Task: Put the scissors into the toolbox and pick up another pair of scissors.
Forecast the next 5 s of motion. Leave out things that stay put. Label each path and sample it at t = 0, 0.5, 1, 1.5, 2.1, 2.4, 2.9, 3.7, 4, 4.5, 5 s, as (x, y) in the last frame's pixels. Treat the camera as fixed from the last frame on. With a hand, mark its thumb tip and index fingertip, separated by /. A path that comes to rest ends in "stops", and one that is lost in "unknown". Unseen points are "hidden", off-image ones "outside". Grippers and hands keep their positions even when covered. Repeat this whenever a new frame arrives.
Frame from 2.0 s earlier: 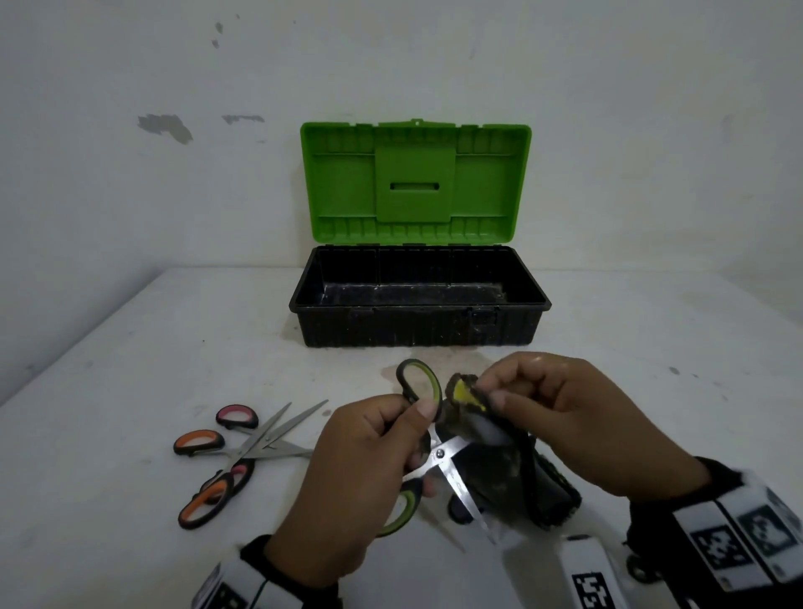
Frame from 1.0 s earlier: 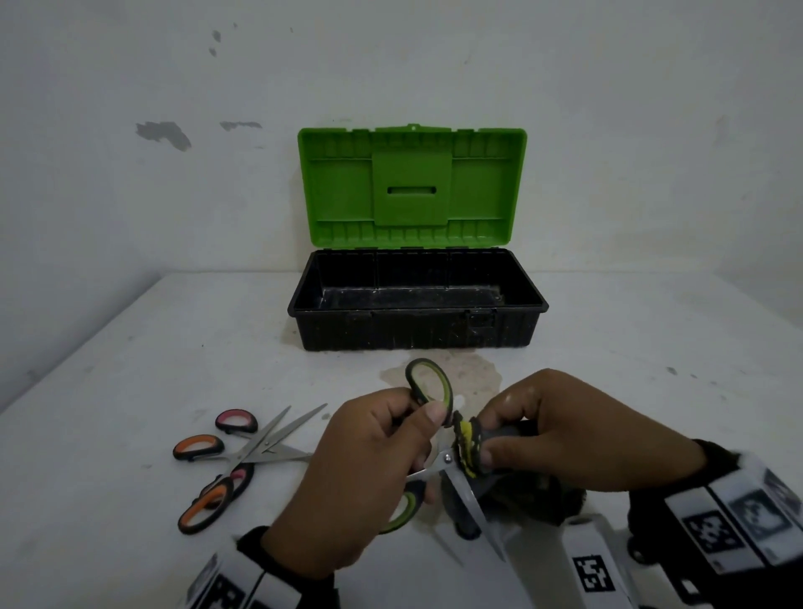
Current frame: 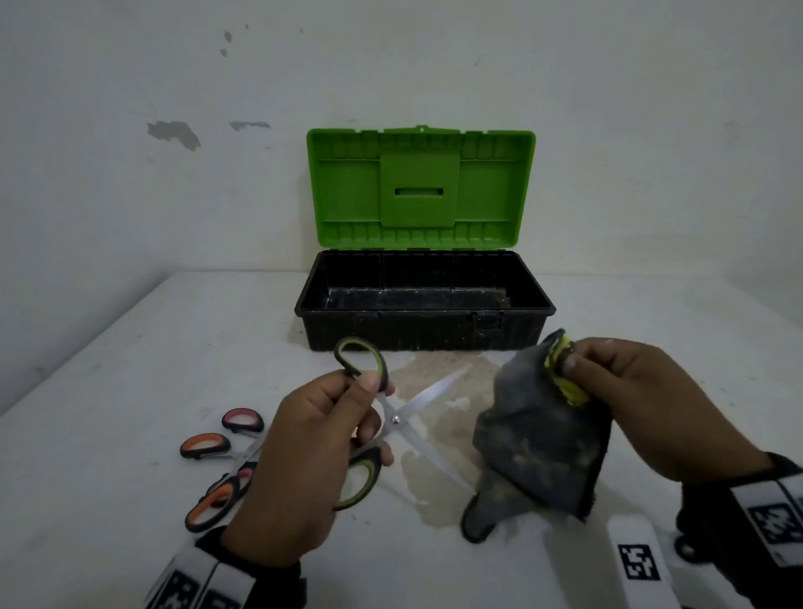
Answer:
green-handled scissors: (395, 421) (406, 407) (408, 405) (415, 416) (415, 411) (369, 383) (390, 381) (425, 362) (416, 351) (417, 350) (416, 426)
grey and yellow cloth: (542, 439) (467, 429) (443, 438) (453, 444) (465, 452) (509, 447) (528, 451) (572, 428) stops
left hand: (372, 375)/(398, 397) (375, 370)/(409, 382) (383, 372)/(414, 385) (388, 380)/(420, 394) (378, 372)/(410, 384) (334, 349)/(368, 359) (355, 366)/(375, 369) (386, 377)/(403, 381) (408, 392)/(414, 423) (411, 389)/(423, 418) (377, 380)/(391, 376)
right hand: (559, 359)/(558, 387) (468, 392)/(451, 374) (433, 424)/(442, 418) (449, 436)/(461, 431) (466, 438)/(482, 440) (527, 420)/(545, 420) (552, 400)/(554, 403) (463, 391)/(468, 424) (444, 386)/(431, 409) (436, 389)/(421, 402) (431, 399)/(415, 357)

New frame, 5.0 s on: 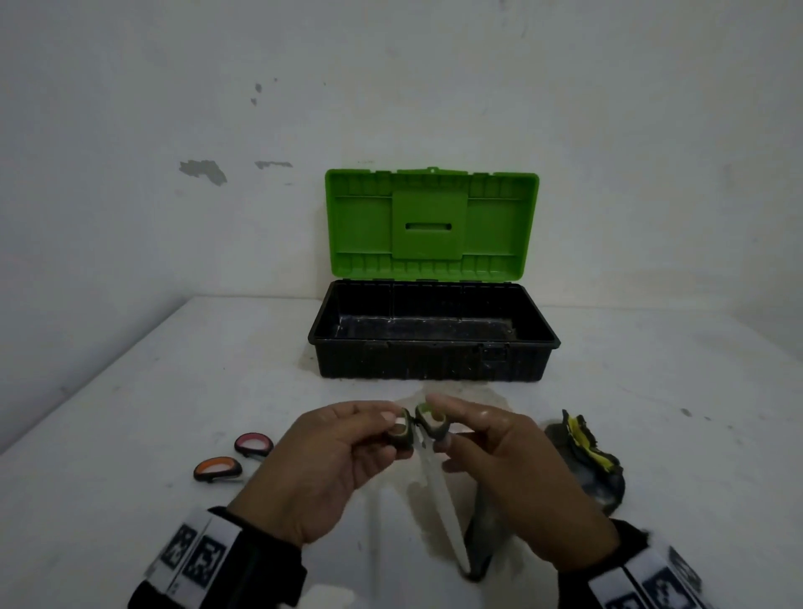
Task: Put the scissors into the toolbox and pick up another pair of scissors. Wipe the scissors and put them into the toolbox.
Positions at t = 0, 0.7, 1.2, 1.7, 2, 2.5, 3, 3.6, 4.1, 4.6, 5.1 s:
green-handled scissors: (427, 462) (401, 441) hidden hidden hidden (380, 327) stops
orange-handled scissors: (232, 475) (232, 475) (232, 475) (232, 475) (232, 475) (232, 475) (232, 475) hidden hidden hidden (456, 485)
left hand: (389, 414)/(402, 411) (363, 386)/(373, 370) unknown
right hand: (441, 435)/(426, 393) (410, 500)/(400, 513) unknown

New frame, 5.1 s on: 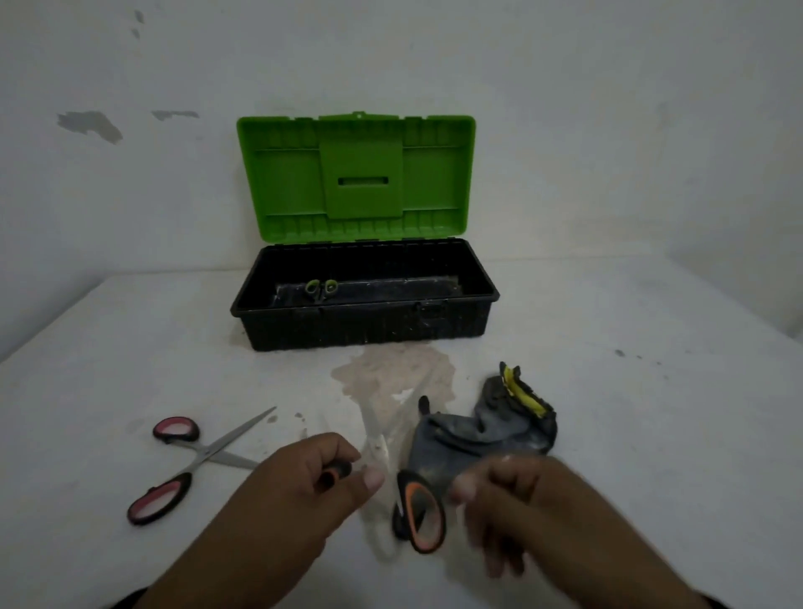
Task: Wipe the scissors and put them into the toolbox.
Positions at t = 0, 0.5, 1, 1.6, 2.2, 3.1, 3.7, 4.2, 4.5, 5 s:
grey and yellow cloth: (483, 433) (487, 439) (497, 401) (427, 471) (431, 458) (458, 447) (460, 435) (445, 438) (457, 419) (465, 434)
orange-handled scissors: (378, 450) (396, 415) (391, 413) (383, 401) (386, 416) (387, 430) (389, 413) (373, 406) (376, 403) (367, 396)
left hand: (381, 464)/(362, 484) (417, 438)/(387, 440) (422, 438)/(382, 435) (419, 435)/(365, 427) (424, 451)/(362, 441) (427, 485)/(361, 462) (426, 458)/(363, 447) (410, 450)/(345, 440) (412, 449)/(347, 439) (402, 428)/(347, 428)
right hand: (451, 474)/(462, 511) (531, 400)/(527, 401) (565, 349)/(563, 353) (408, 412)/(415, 400) (415, 377)/(444, 398) (447, 363)/(472, 389) (449, 344)/(473, 373) (429, 345)/(454, 372) (448, 321)/(471, 352) (466, 341)/(483, 357)

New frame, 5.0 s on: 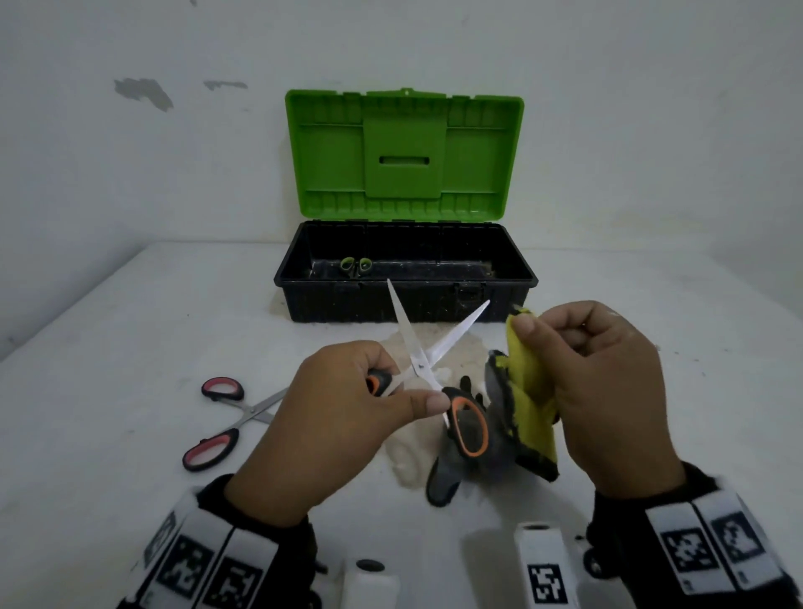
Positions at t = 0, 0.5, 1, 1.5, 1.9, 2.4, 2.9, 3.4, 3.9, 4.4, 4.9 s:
grey and yellow cloth: (514, 408) (472, 465) (522, 396) (469, 464) (494, 439) (499, 434) (505, 430) (526, 421) (492, 422) (479, 412) (447, 441)
orange-handled scissors: (422, 364) (439, 375) (446, 385) (439, 382) (441, 381) (436, 379) (442, 382) (429, 413) (440, 393) (441, 366) (404, 364)
left hand: (457, 396)/(400, 394) (473, 405)/(419, 398) (482, 422)/(417, 423) (477, 406)/(416, 406) (476, 410)/(413, 408) (472, 416)/(409, 410) (475, 415)/(412, 412) (442, 424)/(400, 403) (430, 400)/(404, 374) (423, 368)/(406, 371) (398, 309)/(409, 360)
right hand: (520, 318)/(535, 335) (456, 364)/(485, 378) (533, 304)/(549, 331) (453, 358)/(477, 379) (473, 334)/(496, 361) (479, 332)/(500, 361) (491, 325)/(514, 355) (577, 335)/(574, 333) (486, 357)/(480, 326) (476, 338)/(478, 333) (434, 369)/(427, 359)

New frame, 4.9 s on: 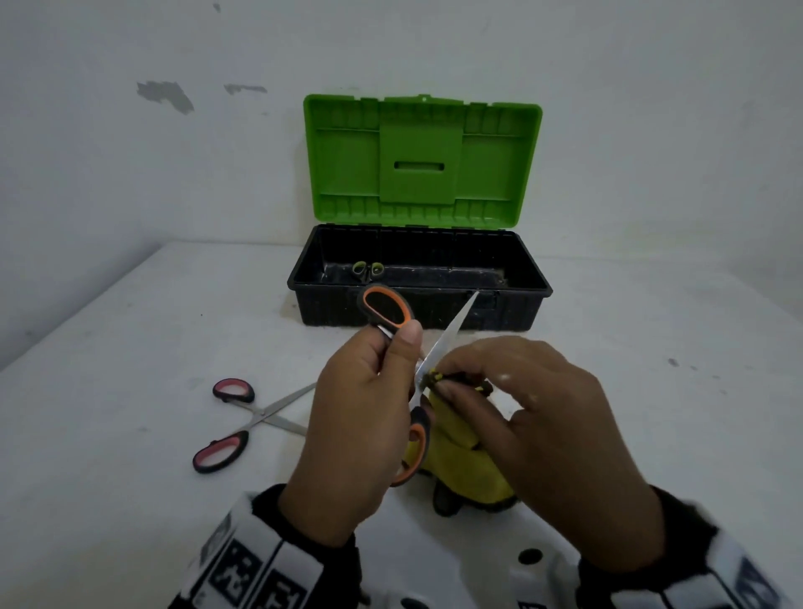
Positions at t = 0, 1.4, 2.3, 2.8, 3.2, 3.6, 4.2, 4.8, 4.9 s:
grey and yellow cloth: (462, 455) (464, 447) (482, 434) (471, 442) (471, 442) (472, 443) (501, 420) (471, 473) (470, 459)
orange-handled scissors: (419, 374) (433, 381) (437, 408) (431, 405) (431, 409) (432, 416) (436, 423) (438, 407) (434, 406)
left hand: (414, 319)/(424, 370) (433, 344)/(422, 393) (435, 359)/(421, 408) (435, 355)/(417, 403) (439, 365)/(432, 403) (439, 370)/(430, 411) (440, 368)/(419, 421) (437, 353)/(433, 413) (436, 353)/(435, 411)
right hand: (449, 380)/(442, 370) (455, 359)/(466, 379) (482, 339)/(494, 357) (466, 354)/(479, 379) (473, 350)/(482, 375) (474, 355)/(484, 382) (540, 311)/(535, 344) (463, 385)/(474, 399) (465, 378)/(477, 394)

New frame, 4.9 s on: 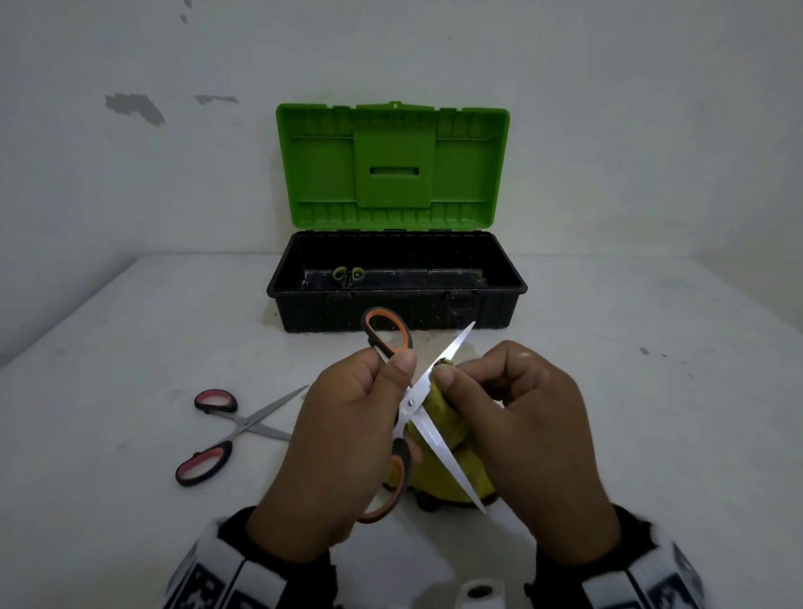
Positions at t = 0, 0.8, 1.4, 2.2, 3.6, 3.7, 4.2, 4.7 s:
grey and yellow cloth: (447, 452) (455, 444) (477, 414) (451, 452) (451, 430) (452, 431) (463, 426) (474, 410)
orange-handled scissors: (410, 403) (406, 419) (409, 413) (416, 398) (411, 399) (407, 395) (408, 392) (406, 388)
left hand: (410, 351)/(412, 408) (414, 361)/(401, 411) (417, 364)/(393, 412) (416, 385)/(415, 394) (408, 392)/(403, 398) (405, 389)/(403, 397) (405, 384)/(400, 395) (399, 391)/(387, 407)
right hand: (440, 374)/(452, 389) (455, 362)/(467, 382) (504, 316)/(506, 345) (444, 364)/(458, 394) (456, 343)/(468, 374) (454, 345)/(467, 372) (474, 322)/(482, 347) (514, 303)/(517, 337)

